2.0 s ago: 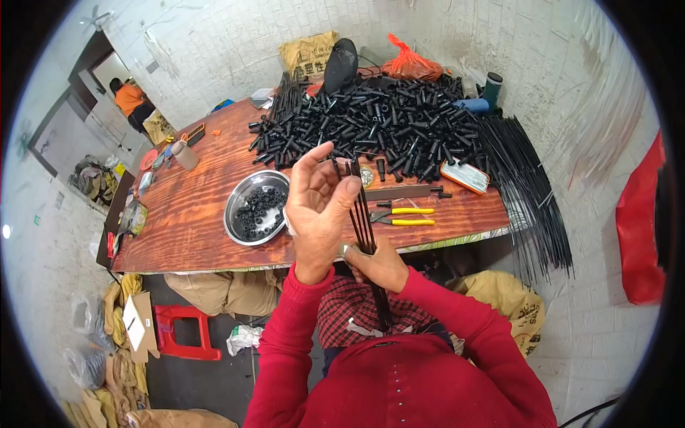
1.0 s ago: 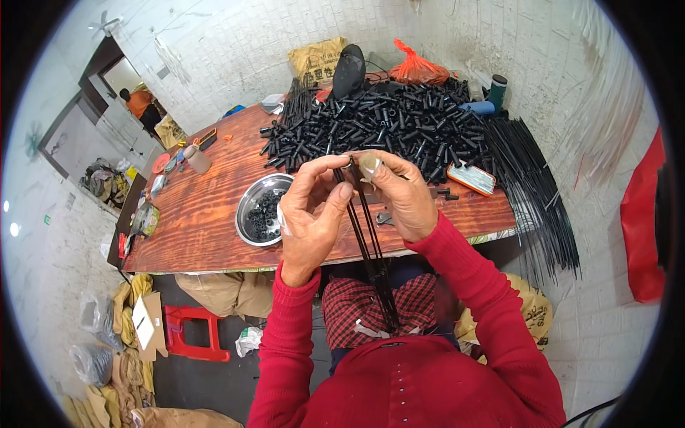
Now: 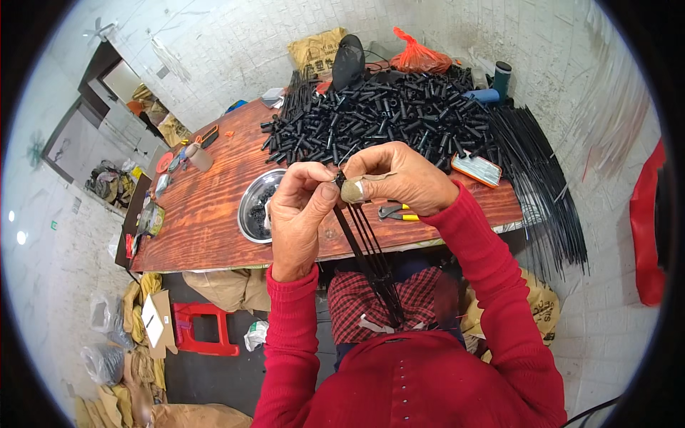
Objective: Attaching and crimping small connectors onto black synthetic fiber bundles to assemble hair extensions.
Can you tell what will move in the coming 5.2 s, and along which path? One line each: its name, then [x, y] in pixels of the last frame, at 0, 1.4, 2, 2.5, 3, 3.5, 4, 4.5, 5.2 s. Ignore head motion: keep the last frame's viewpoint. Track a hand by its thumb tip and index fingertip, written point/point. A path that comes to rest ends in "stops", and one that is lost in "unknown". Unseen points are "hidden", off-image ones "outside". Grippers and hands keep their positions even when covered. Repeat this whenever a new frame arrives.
bundle of thin black rods: [369, 251] [364, 248] [362, 247] [365, 245] [364, 244] [366, 243] [361, 243] [362, 234] [352, 238]
left hand: [330, 185]/[327, 173] [318, 185]/[317, 184] [316, 181]/[324, 171] [328, 182]/[325, 144] [341, 181]/[317, 142] [351, 177]/[325, 143] [345, 188]/[324, 148] [295, 213]/[292, 208] [276, 190]/[274, 184]
right hand: [350, 191]/[348, 191] [344, 185]/[338, 188] [342, 188]/[338, 195] [354, 176]/[352, 186] [354, 195]/[343, 185] [364, 185]/[349, 170] [370, 179]/[362, 175] [367, 180]/[374, 178] [347, 187]/[342, 187]

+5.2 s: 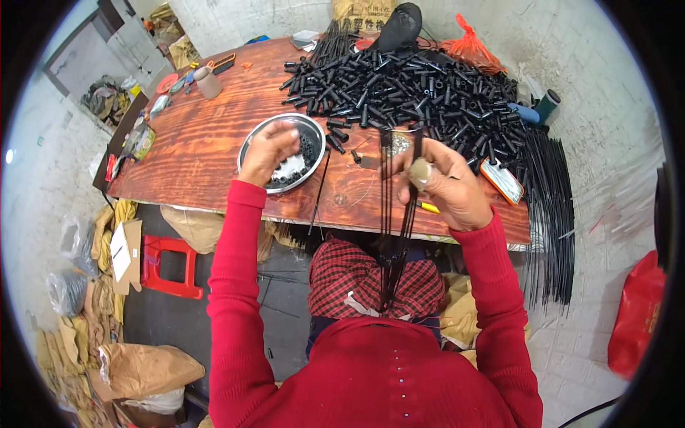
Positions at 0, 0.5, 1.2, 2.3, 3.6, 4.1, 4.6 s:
bundle of thin black rods: [397, 223] [380, 232] [378, 233] [383, 232] [397, 227] [401, 231] [395, 228]
small black ring connector: hidden [342, 121] [346, 132] [354, 135] [388, 131] [397, 134] [387, 129]
left hand: [296, 135]/[295, 128] [327, 109]/[347, 105] [336, 109]/[348, 112] [346, 114]/[351, 122] [379, 151]/[379, 114] [381, 152]/[387, 122] [380, 138]/[391, 110]
right hand: [415, 163]/[398, 159] [375, 179]/[355, 169] [369, 180]/[351, 168] [375, 180]/[351, 168] [396, 174]/[371, 159] [402, 180]/[386, 173] [395, 177]/[380, 168]

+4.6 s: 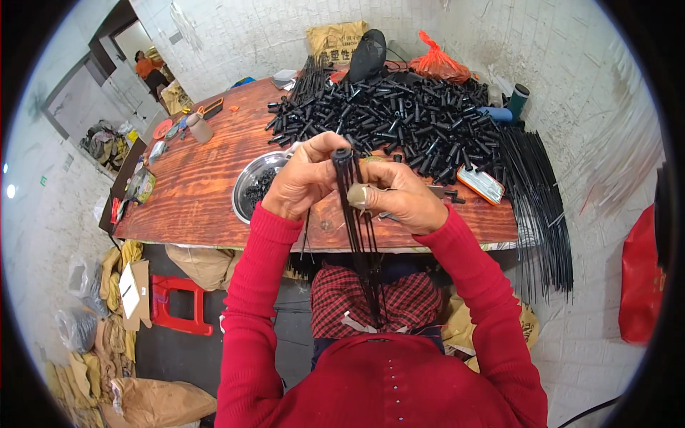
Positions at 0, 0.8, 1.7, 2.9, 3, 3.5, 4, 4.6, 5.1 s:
bundle of thin black rods: [361, 240] [355, 233] [342, 242] [355, 241] [350, 238] [349, 234] [347, 236] stops
small black ring connector: [341, 156] [324, 143] [300, 157] [303, 148] [299, 143] [310, 149] [314, 150] [318, 157] [319, 155]
yellow-handled pliers: [390, 216] [390, 216] [390, 216] [390, 216] [390, 216] [410, 211] [386, 148] [348, 145] [341, 141]
left hand: [334, 165]/[345, 139] [324, 154]/[324, 134] [311, 164]/[308, 139] [309, 147]/[317, 128] [296, 143]/[313, 129] [304, 152]/[323, 156] [316, 152]/[336, 134] [330, 158]/[339, 134] [328, 158]/[340, 140]
right hand: [353, 195]/[343, 190] [343, 180]/[346, 178] [316, 195]/[338, 198] [401, 177]/[398, 176] [420, 203]/[424, 195] [417, 227]/[424, 216] [418, 185]/[415, 177] [423, 140]/[398, 116] [424, 142]/[418, 132]

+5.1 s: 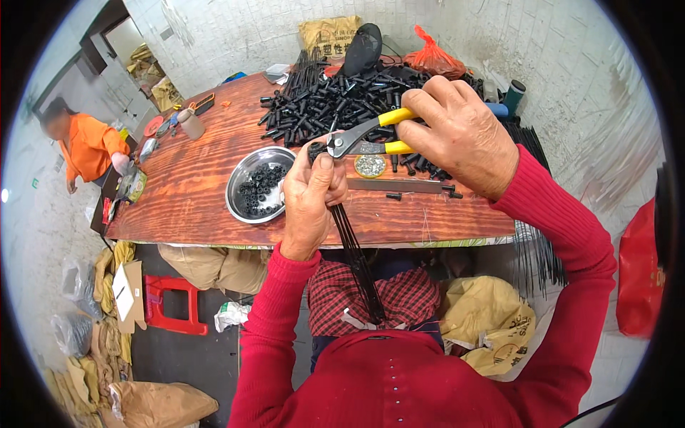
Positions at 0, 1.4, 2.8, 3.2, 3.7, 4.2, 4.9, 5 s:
bundle of thin black rods: [348, 238] [350, 240] [353, 235] [349, 236] [350, 237] [347, 239] [332, 221] [317, 223]
small black ring connector: [317, 150] [327, 154] [334, 152] [322, 150] [326, 154] [318, 155] [283, 150] [266, 156]
yellow-handled pliers: [377, 134] [388, 174] [392, 160] [383, 174] [376, 169] [371, 174] [382, 149] [358, 150]
left hand: [326, 153]/[338, 134] [331, 157]/[350, 137] [339, 157]/[361, 137] [316, 151]/[346, 133] [317, 153]/[353, 137] [313, 158]/[347, 143] [267, 149]/[293, 136] [266, 155]/[289, 144]
right hand: [425, 136]/[419, 126] [419, 170]/[418, 200] [419, 174]/[412, 159] [411, 191]/[396, 188] [406, 185]/[396, 195] [397, 190]/[401, 205] [383, 165]/[381, 157] [373, 166]/[366, 152]

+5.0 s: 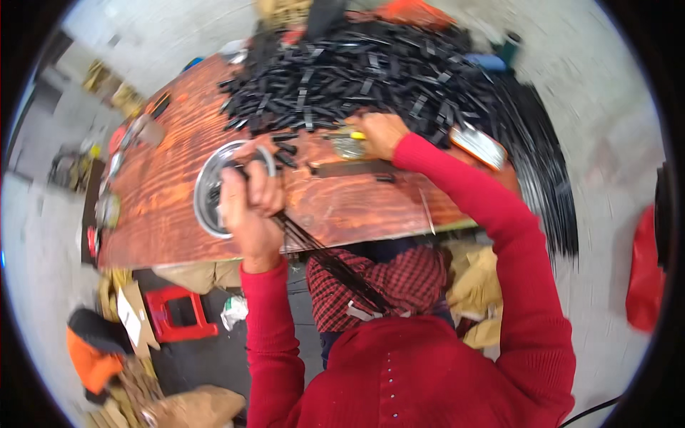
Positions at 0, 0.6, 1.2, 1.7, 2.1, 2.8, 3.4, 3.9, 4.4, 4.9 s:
bundle of thin black rods: [308, 244] [310, 242] [315, 251] [352, 279] [363, 288] [333, 285] [348, 283] [356, 285] [360, 283] [352, 285]
small black ring connector: [232, 168] hidden hidden [320, 147] [346, 158] [292, 183] [300, 179] [317, 179] [324, 175] [307, 176]
yellow-handled pliers: [351, 135] [379, 127] [388, 102] [439, 120] [447, 163] [424, 137] [403, 183] [404, 144] [410, 139] [409, 149]
left hand: [231, 167]/[258, 145] [256, 140]/[290, 129] [258, 144]/[296, 133] [355, 148]/[356, 154] [382, 169]/[376, 173] [328, 186]/[333, 181] [340, 184]/[346, 187] [303, 191]/[344, 143] [316, 189]/[348, 140] [300, 191]/[335, 126]
right hand: [370, 143]/[360, 128] [386, 133]/[373, 117] [386, 115]/[394, 110] [410, 136]/[402, 116] [435, 157]/[424, 139] [380, 181]/[372, 166] [376, 190]/[376, 167] [357, 173]/[347, 185] [361, 169]/[348, 173] [392, 181]/[397, 194]

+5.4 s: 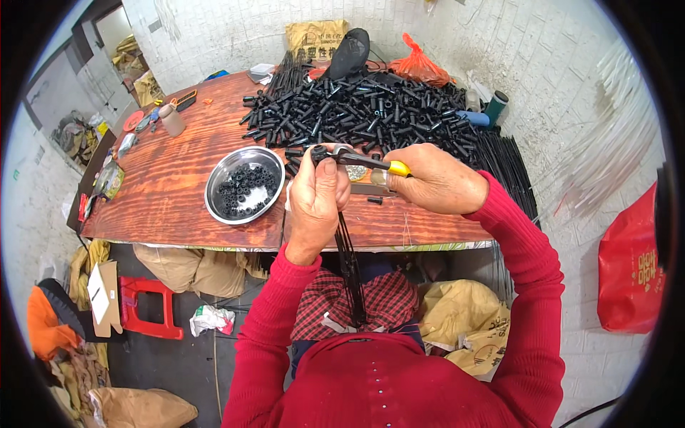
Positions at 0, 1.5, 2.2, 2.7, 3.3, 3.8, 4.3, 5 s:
bundle of thin black rods: [345, 240] [335, 236] [341, 278] [208, 276] [262, 294] hidden hidden hidden
yellow-handled pliers: [383, 165] [378, 147] [400, 153] [403, 187] [400, 199] [387, 216] [380, 212] [380, 212]
left hand: [330, 159]/[345, 148] [306, 147]/[340, 138] [352, 190]/[344, 166] [243, 289]/[253, 288] [269, 321]/[266, 325] [275, 296]/[271, 291] [302, 294]/[302, 285] [328, 294]/[328, 283]
right hand: [381, 179]/[393, 179] [386, 157]/[391, 152] [394, 163]/[400, 173] [396, 192]/[399, 200] [395, 205]/[400, 211] [388, 228]/[392, 213] [428, 190]/[435, 189] [496, 186]/[501, 189]

